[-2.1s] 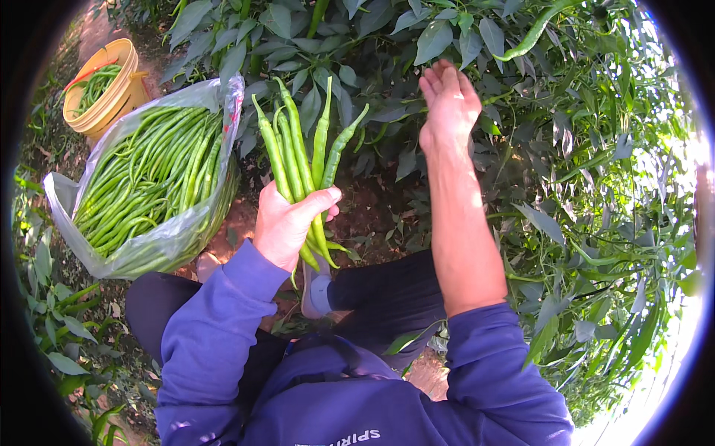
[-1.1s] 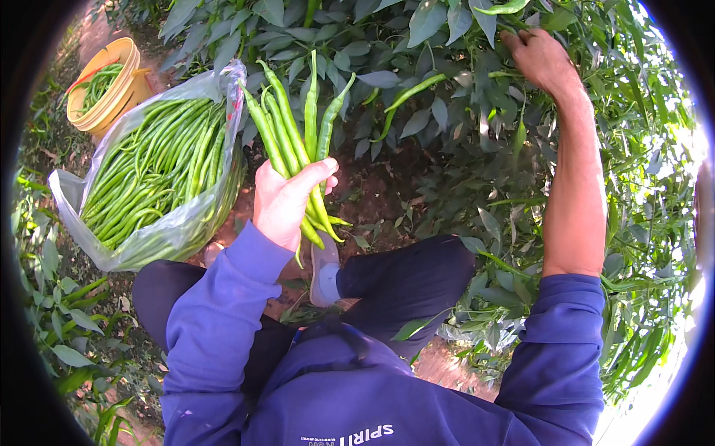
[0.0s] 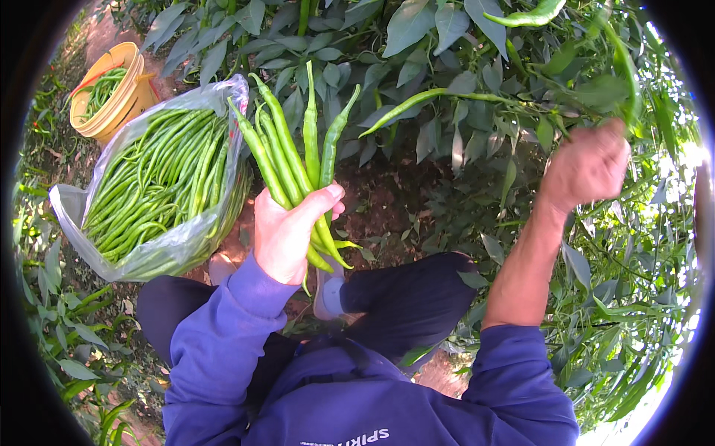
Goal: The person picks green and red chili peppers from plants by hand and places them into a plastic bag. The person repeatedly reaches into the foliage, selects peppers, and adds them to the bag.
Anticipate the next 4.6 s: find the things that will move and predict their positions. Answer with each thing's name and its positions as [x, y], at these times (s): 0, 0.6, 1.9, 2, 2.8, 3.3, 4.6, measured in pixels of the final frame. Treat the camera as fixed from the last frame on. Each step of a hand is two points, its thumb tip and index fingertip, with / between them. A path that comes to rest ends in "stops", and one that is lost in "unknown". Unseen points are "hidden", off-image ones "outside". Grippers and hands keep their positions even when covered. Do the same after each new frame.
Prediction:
bunch of long green chili peppers: [293, 167] [198, 178] [185, 243] [183, 239] [194, 212] [203, 215] [126, 344]
curved green chili pepper: [623, 69] [399, 209] [421, 153] [421, 153] hidden hidden hidden
long red chili pepper: hidden hidden hidden hidden [374, 104] [351, 141] [285, 186]
large leafy pepper branch: hidden hidden hidden hidden [372, 144] [377, 166] [283, 262]
left hand: [333, 190]/[329, 178] [221, 164]/[222, 150] [182, 235]/[180, 217] [185, 233]/[182, 217] [203, 206]/[206, 211] [206, 211]/[213, 211] [116, 325]/[106, 301]
right hand: [622, 120]/[593, 133] [400, 247]/[388, 236] [378, 129]/[383, 133] [387, 122]/[393, 125] [379, 100]/[383, 102] [323, 155]/[322, 163] [295, 276]/[289, 265]

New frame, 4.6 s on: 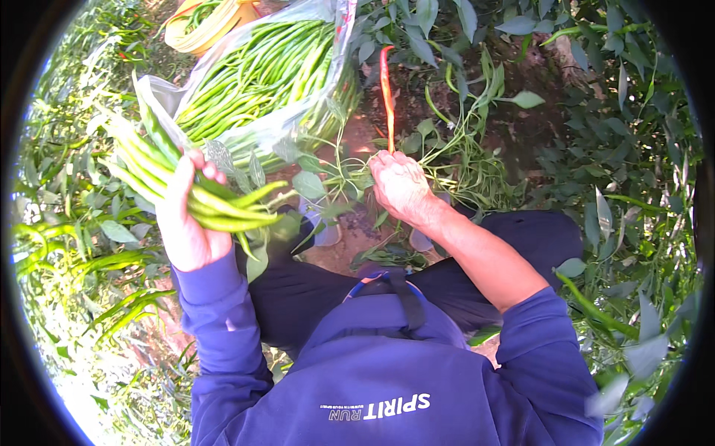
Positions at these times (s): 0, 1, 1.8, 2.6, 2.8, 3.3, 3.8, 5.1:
bunch of long green chili peppers: [188, 187] [279, 192] [75, 173] hidden hidden hidden hidden [87, 410]
long red chili pepper: [388, 96] [440, 106] [459, 154] [411, 132] [409, 141] [423, 168] hidden hidden
large leafy pepper branch: [374, 167] [367, 167] [268, 157] [74, 137] [62, 142] [61, 227] [113, 259] [186, 299]
left hand: [185, 166]/[184, 150] [296, 179]/[295, 178] [48, 159]/[59, 121] unknown
right hand: [382, 184]/[379, 172] [393, 177]/[379, 162] [468, 78]/[454, 78] [476, 71]/[465, 69] [441, 62]/[434, 64] [374, 94]/[374, 94] [245, 161]/[244, 155] [315, 135]/[313, 138]

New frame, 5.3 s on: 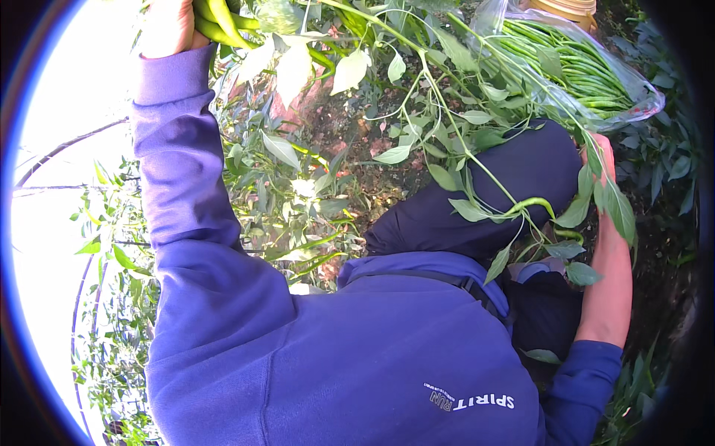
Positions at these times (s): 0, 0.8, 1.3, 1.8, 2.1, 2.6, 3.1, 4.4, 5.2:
bunch of long green chili peppers: [221, 20] [365, 186] [353, 207] [297, 351] [279, 369] [319, 230] [502, 55] [539, 126] [589, 171]
long red chili pepper: hidden [596, 212] [593, 224] [590, 227] [590, 225] [577, 228] [565, 232] hidden outside
large leafy pepper branch: [447, 95] [397, 182] [371, 188] hidden hidden hidden hidden hidden hidden
slender green chili peppers: [536, 205] [536, 205] [536, 205] [536, 205] [536, 205] [536, 205] [530, 186] [604, 207] hidden
left hand: outside [355, 211]/[354, 200] [351, 224]/[335, 225] [291, 363]/[278, 355] [278, 382]/[266, 379] [328, 257]/[328, 259] [521, 85]/[498, 74] [561, 132]/[559, 135] [596, 193]/[590, 189]
right hand: [575, 138]/[570, 131] [580, 155]/[583, 146] [581, 167]/[584, 161] [583, 169]/[583, 169] [585, 166]/[584, 167] [568, 200]/[572, 200] [532, 199]/[532, 198] [594, 239]/[601, 226] unknown

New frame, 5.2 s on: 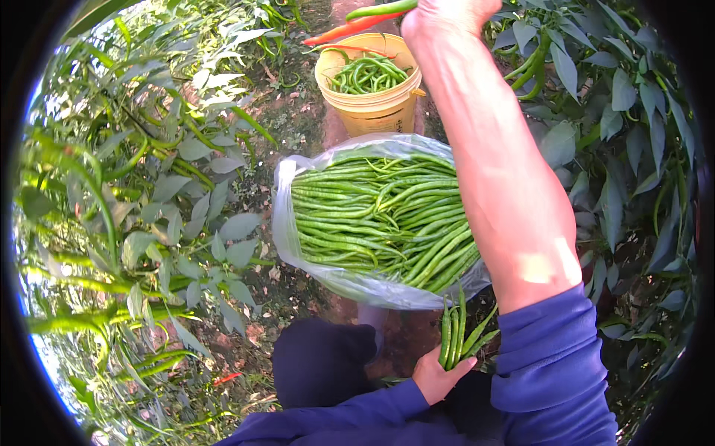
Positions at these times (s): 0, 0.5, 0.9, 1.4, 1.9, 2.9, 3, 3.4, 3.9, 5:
bunch of long green chili peppers: [458, 332] [440, 332] [448, 365] [447, 358] [421, 340] [437, 345] [434, 343] [419, 337] [376, 354] [326, 409]
thin leafy pepper branch: hidden hidden hidden hidden hidden [475, 293] [469, 299] [465, 324] [445, 359] [430, 359]
left hand: [470, 359]/[464, 348] [457, 354]/[453, 354] [463, 388]/[462, 372] [461, 375]/[458, 363] [436, 366]/[433, 360] [449, 370]/[447, 361] [445, 368]/[443, 361] [429, 357]/[425, 352] [384, 381]/[391, 360] [329, 414]/[338, 390]
right hand: outside [423, 163]/[421, 157] [529, 310]/[524, 302] [543, 288]/[538, 290] [542, 235]/[552, 225] [464, 316]/[457, 327] [452, 328]/[446, 339] [416, 382]/[413, 397] [399, 429]/[398, 413] [512, 340]/[511, 330]

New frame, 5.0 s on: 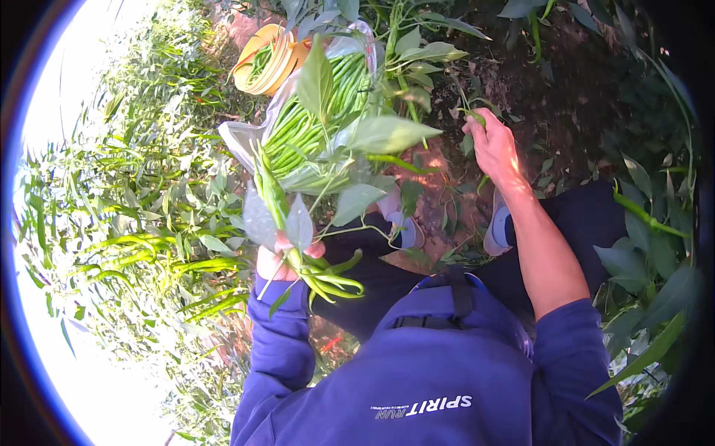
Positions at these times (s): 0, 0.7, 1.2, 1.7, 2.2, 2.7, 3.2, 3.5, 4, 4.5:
bunch of long green chili peppers: [288, 236] [310, 238] [282, 242] [305, 253] [346, 254] [346, 255] [351, 252] [351, 251] [366, 232] [347, 192]
thin leafy pepper branch: [346, 156] [361, 157] [342, 163] [354, 166] [396, 195] [395, 187] [394, 187] [399, 181] [436, 209] hidden
small handful of green chili peppers: [475, 120] [361, 264] [425, 195] [360, 209] [451, 152] [429, 148] [424, 143] [431, 136] [513, 148] [494, 163]
left hand: [286, 236]/[292, 217] [317, 241]/[327, 217] [292, 240]/[294, 215] [309, 262]/[314, 239] [365, 272]/[365, 264] [371, 274]/[370, 267] [373, 273]/[372, 265] [370, 273]/[372, 264] [388, 246]/[387, 243] [377, 197]/[375, 196]
right hand: [471, 120]/[469, 115] [355, 281]/[354, 252] [433, 201]/[419, 190] [365, 215]/[355, 205] [428, 127]/[433, 141] [388, 126]/[394, 129] [388, 125]/[389, 123] [404, 134]/[404, 129] [491, 88]/[500, 86] [465, 120]/[471, 125]

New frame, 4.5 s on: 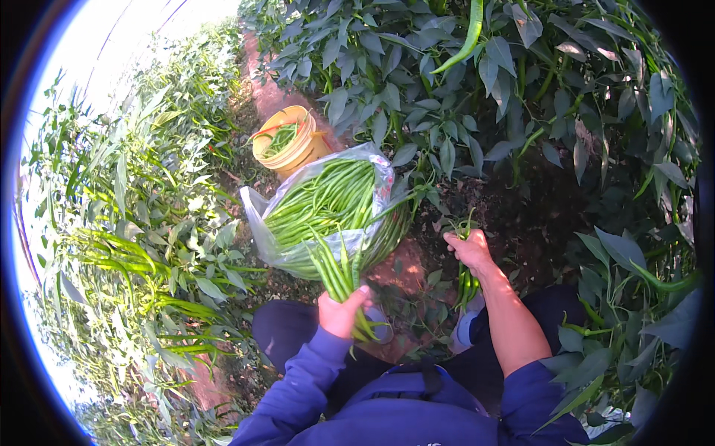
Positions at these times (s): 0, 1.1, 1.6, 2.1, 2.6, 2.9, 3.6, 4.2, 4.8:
bunch of long green chili peppers: [341, 281] [385, 285] [386, 281] [402, 294] [415, 307] [416, 309] [415, 309] [408, 306] [410, 306]
small handful of green chili peppers: [466, 273] [442, 292] [458, 268] [434, 288] [435, 291] [430, 293] [459, 245] [499, 235] [426, 264]
left hand: [366, 290]/[364, 289] [401, 284]/[401, 274] [401, 283]/[400, 270] [417, 298]/[417, 287] [426, 305]/[428, 297] [427, 305]/[428, 297] [424, 304]/[426, 301] [417, 300]/[418, 294] [413, 295]/[417, 288]
right hand: [447, 235]/[451, 240] [437, 240]/[428, 249] [443, 235]/[440, 246] [430, 245]/[420, 254] [429, 249]/[426, 253] [418, 258]/[419, 257] [433, 242]/[439, 245] [472, 209]/[487, 220] [413, 278]/[421, 282]

